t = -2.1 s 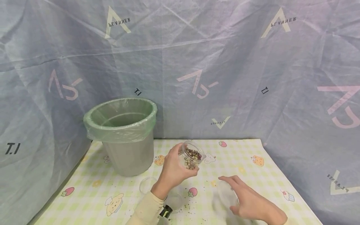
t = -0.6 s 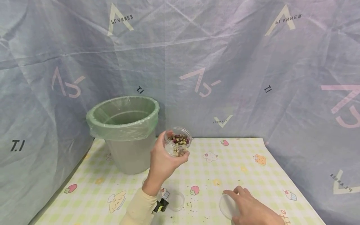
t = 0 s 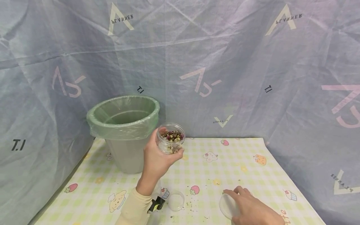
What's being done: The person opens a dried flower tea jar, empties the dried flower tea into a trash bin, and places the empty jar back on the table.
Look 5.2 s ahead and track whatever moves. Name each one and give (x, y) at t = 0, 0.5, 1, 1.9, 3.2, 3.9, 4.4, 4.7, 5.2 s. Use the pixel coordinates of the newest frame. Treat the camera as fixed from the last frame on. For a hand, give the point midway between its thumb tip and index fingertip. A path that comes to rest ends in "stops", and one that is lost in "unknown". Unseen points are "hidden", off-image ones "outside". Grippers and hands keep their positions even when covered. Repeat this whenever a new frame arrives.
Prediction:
clear plastic dried flower tea jar: (170, 139) (166, 137) (159, 135) (136, 131) (106, 125) (103, 121) (103, 117) (104, 115) (103, 112)
left hand: (175, 138) (170, 137) (164, 135) (142, 132) (112, 124) (109, 120) (109, 117) (111, 115) (108, 112)
right hand: (230, 208) (227, 196) (222, 173) (201, 142) (161, 122) (142, 125) stops

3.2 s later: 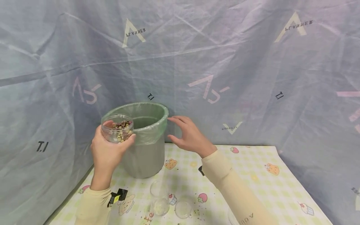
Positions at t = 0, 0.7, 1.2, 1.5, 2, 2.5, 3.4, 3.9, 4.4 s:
clear plastic dried flower tea jar: (118, 129) (115, 125) (115, 122) (116, 119) (116, 117) (118, 114) (119, 115) (119, 113) (122, 111)
left hand: (124, 128) (120, 124) (121, 122) (122, 120) (120, 117) (121, 117) (121, 118) (118, 114) (119, 109)
right hand: (169, 127) (151, 129) stops

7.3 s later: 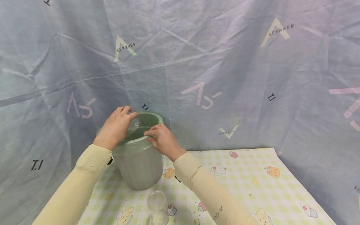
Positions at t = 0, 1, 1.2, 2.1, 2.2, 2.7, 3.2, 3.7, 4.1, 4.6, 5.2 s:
clear plastic dried flower tea jar: (130, 124) (126, 120) (124, 117) (118, 110) (118, 110) (116, 111) (115, 111) (115, 113) (121, 118) (138, 124) (162, 134)
left hand: (131, 121) (125, 119) (122, 116) (117, 112) (118, 112) (119, 110) (116, 110) (118, 112) (122, 116) (140, 123) (164, 134)
right hand: (145, 138) (145, 138) (145, 138) (145, 137) (145, 137) (146, 138) (146, 138) (146, 138) (156, 137) (180, 141) (209, 146)

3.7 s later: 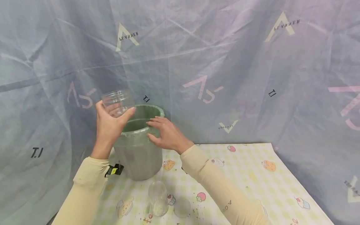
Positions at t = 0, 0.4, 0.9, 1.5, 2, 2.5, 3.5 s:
clear plastic dried flower tea jar: (118, 104) (123, 109) (141, 116) (164, 127) (191, 151) (204, 174) (213, 199)
left hand: (121, 104) (125, 108) (142, 115) (166, 127) (192, 153) (205, 175) (213, 200)
right hand: (147, 130) (158, 129) (181, 134) (210, 140) (226, 142) (236, 147) (237, 157)

